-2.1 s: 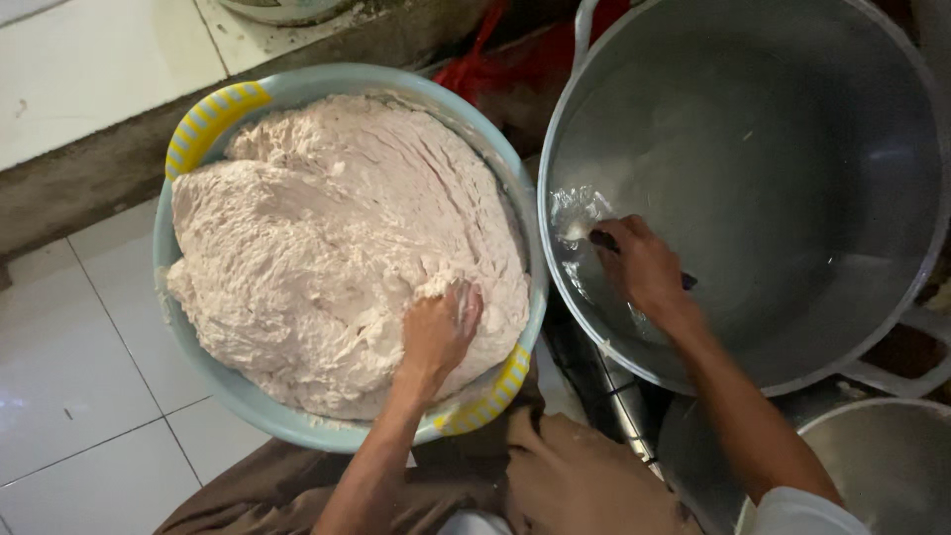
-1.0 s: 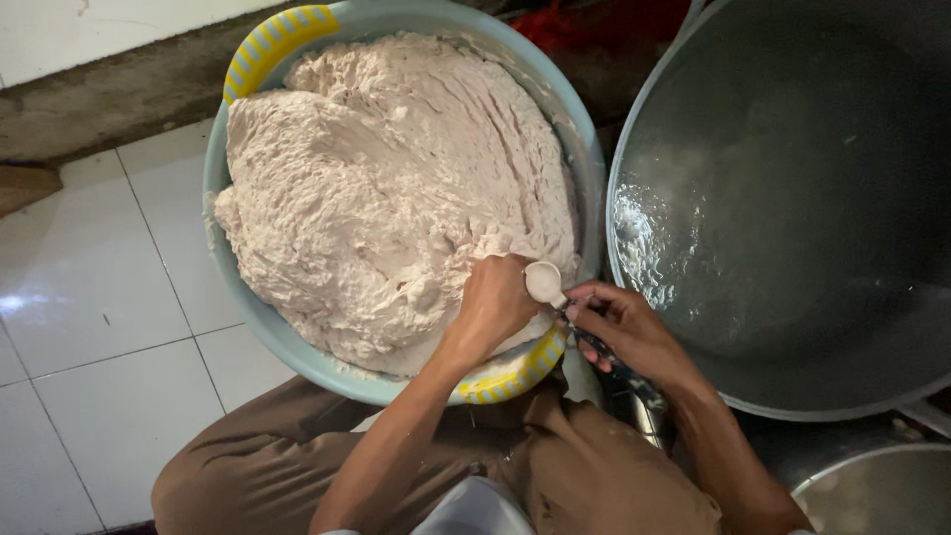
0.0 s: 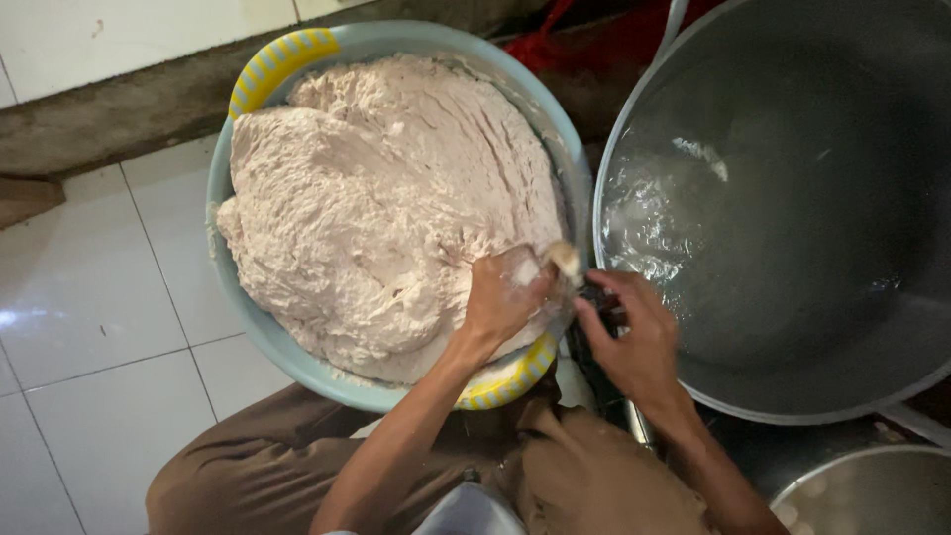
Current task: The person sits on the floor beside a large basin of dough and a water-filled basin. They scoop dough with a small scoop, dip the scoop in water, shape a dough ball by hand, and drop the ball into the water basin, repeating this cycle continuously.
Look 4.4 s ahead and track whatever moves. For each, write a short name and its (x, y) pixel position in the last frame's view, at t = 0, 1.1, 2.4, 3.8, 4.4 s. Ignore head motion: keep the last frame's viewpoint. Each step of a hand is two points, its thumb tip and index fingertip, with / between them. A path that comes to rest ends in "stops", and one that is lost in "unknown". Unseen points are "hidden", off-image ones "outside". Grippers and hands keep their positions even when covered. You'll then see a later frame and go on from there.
small scoop with black handle: (590, 296) (684, 268) (584, 343) (587, 320) (666, 294)
left hand: (544, 276)/(542, 268) (528, 271)/(513, 276) (540, 301)/(525, 283) (562, 294)/(551, 276) (518, 286)/(512, 278)
right hand: (580, 303)/(592, 273) (676, 263)/(667, 256) (572, 332)/(563, 320) (575, 326)/(571, 307) (661, 295)/(656, 282)

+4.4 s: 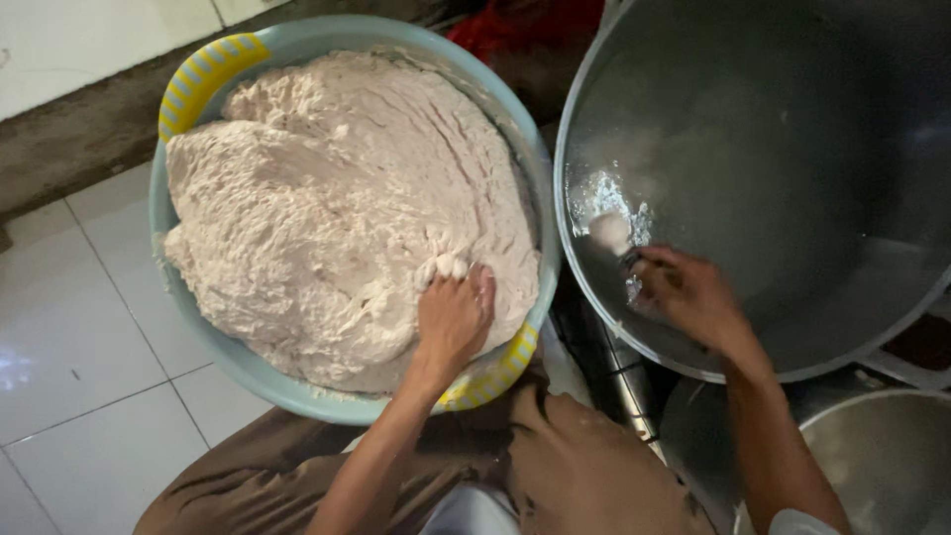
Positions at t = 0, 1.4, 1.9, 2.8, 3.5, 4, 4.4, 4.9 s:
small scoop with black handle: (639, 267) (563, 333) (647, 230) (564, 334) (672, 211) (572, 289) (562, 313) (582, 328)
left hand: (491, 277)/(485, 269) (521, 303)/(505, 280) (495, 280)/(480, 269) (523, 302)/(515, 273) (429, 152)/(426, 165) (511, 271)/(507, 272) (530, 295)/(529, 273) (506, 281)/(489, 248)
right hand: (635, 269)/(628, 256) (559, 320)/(548, 313) (647, 240)/(644, 212) (560, 321)/(548, 309) (669, 225)/(668, 193) (568, 300)/(567, 264) (559, 319)/(550, 297) (588, 316)/(573, 305)

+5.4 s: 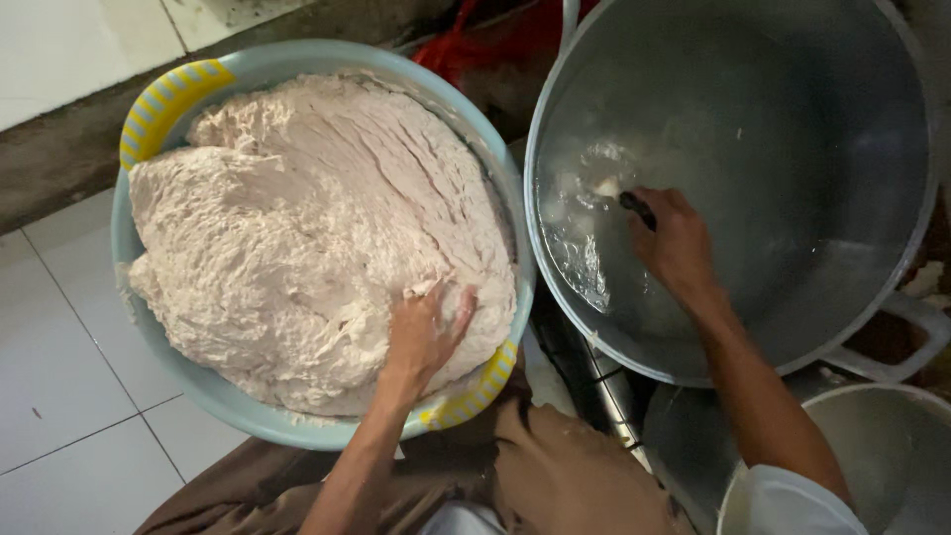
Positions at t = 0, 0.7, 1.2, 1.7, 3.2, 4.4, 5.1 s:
small scoop with black handle: (640, 210) (542, 318) (557, 338) (632, 221) (623, 224) (553, 348) (585, 296)
left hand: (469, 298)/(452, 279) (510, 302)/(503, 280) (495, 310)/(470, 265) (481, 295)/(468, 292) (476, 307)/(457, 315) (498, 308)/(487, 280) (493, 302)/(493, 296)
right hand: (639, 218)/(637, 191) (538, 327)/(531, 303) (559, 324)/(543, 323) (621, 221)/(619, 194) (620, 231)/(618, 207) (549, 333)/(536, 329) (572, 303)/(573, 268)

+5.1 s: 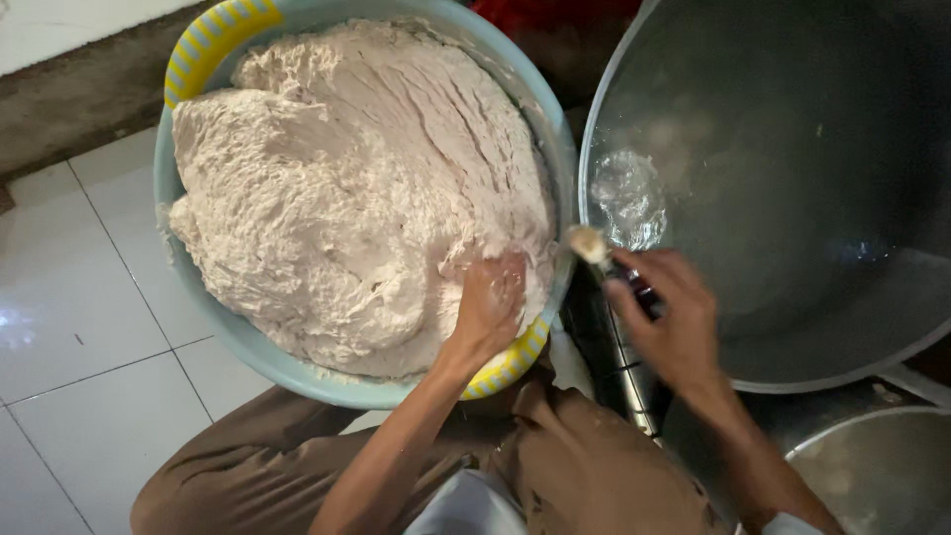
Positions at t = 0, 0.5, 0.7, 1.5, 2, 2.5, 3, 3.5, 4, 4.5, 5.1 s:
small scoop with black handle: (629, 281) (579, 315) (578, 336) (707, 206) (574, 306) (574, 338) (689, 218) (654, 257) (578, 319) (593, 295) (561, 311)
left hand: (528, 277)/(528, 270) (552, 289)/(541, 273) (531, 297)/(520, 280) (507, 285)/(497, 288) (548, 281)/(541, 267) (530, 289)/(514, 277) (496, 290)/(483, 295) (517, 271)/(519, 273) (541, 294)/(540, 269) (515, 308)/(489, 299) (547, 278)/(532, 275)
right hand: (613, 286)/(619, 250) (571, 320)/(564, 299) (570, 319)/(558, 309) (695, 206)/(699, 180) (566, 312)/(565, 280) (564, 323)/(551, 322) (681, 214)/(683, 193) (639, 263)/(642, 233) (571, 322)/(565, 301) (585, 304)/(584, 269) (559, 323)/(559, 294)

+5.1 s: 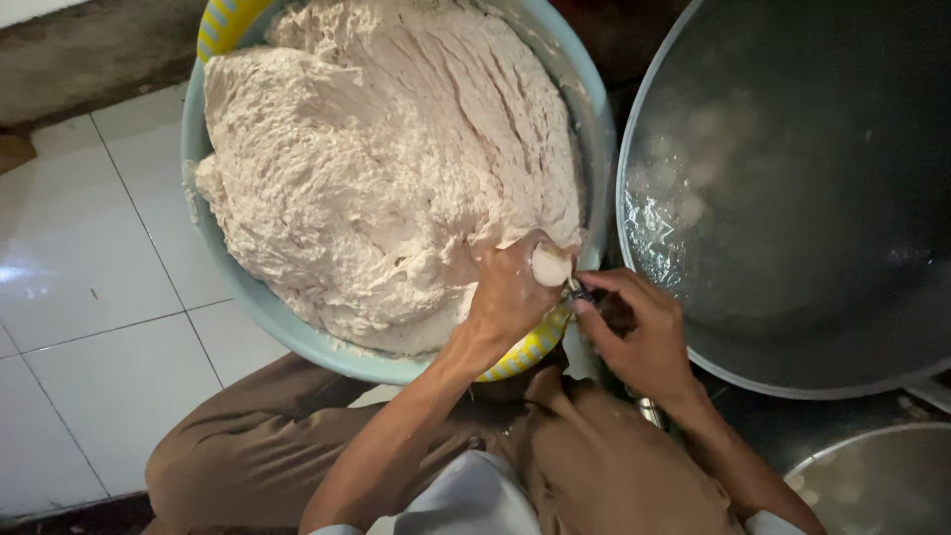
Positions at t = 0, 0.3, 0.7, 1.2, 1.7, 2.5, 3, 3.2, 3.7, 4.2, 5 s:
small scoop with black handle: (584, 297) (587, 323) (622, 309) (730, 181) (606, 272) (589, 319) (688, 182) (679, 178) (594, 288) (590, 317) (680, 225)
left hand: (573, 262)/(557, 259) (551, 294)/(541, 270) (508, 232)/(480, 226) (457, 254)/(439, 269) (538, 236)/(543, 242) (543, 284)/(531, 261) (516, 265)/(501, 274) (525, 268)/(503, 273) (566, 260)/(558, 250) (553, 291)/(541, 270) (520, 416)/(512, 371)
right hand: (581, 309)/(584, 280) (578, 310)/(566, 299) (626, 296)/(608, 281) (722, 193)/(730, 165) (591, 279)/(606, 247) (572, 309)/(563, 298) (677, 188)/(680, 165) (670, 188)/(672, 159) (577, 293)/(587, 262) (581, 306)/(572, 295) (675, 238)/(678, 207)

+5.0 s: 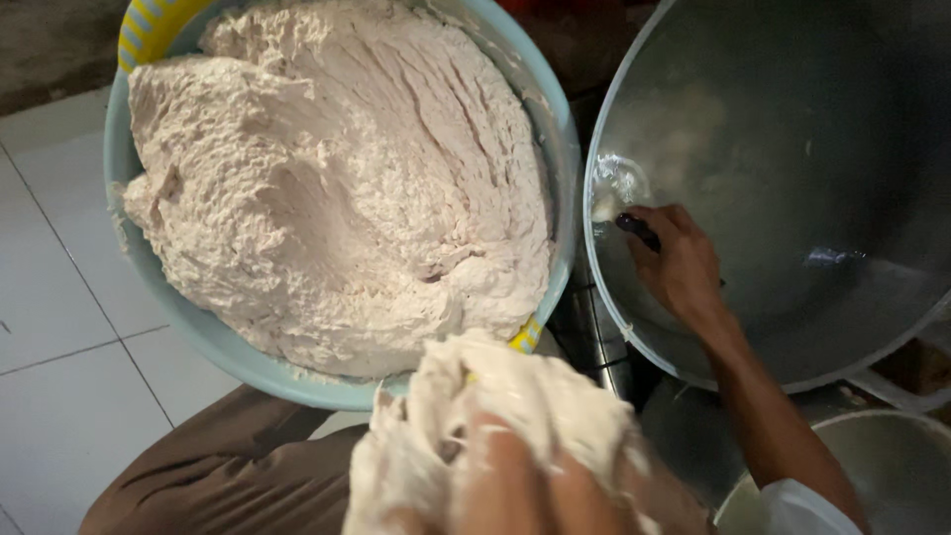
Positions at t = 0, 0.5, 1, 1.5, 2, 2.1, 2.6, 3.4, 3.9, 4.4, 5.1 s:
small scoop with black handle: (637, 229) (690, 199) (674, 190) (543, 279) (536, 299) (538, 309) (542, 296) (534, 297) (540, 323) (649, 237) (566, 280)
left hand: (494, 439)/(484, 392) (509, 397)/(475, 350) (462, 182)/(441, 198) (480, 237)/(487, 230) (504, 280)/(506, 255) (498, 286)/(497, 259) (438, 221)/(442, 213) (514, 258)/(498, 261) (501, 293)/(493, 278) (460, 265)/(448, 268) (500, 259)/(498, 269)
right hand: (633, 242)/(634, 211) (680, 206)/(685, 180) (667, 200)/(665, 177) (533, 289)/(536, 255) (531, 308)/(526, 284) (531, 312)/(522, 293) (539, 304)/(535, 275) (525, 306)/(529, 271) (526, 313)/(518, 304) (643, 226)/(631, 224) (555, 287)/(563, 254)

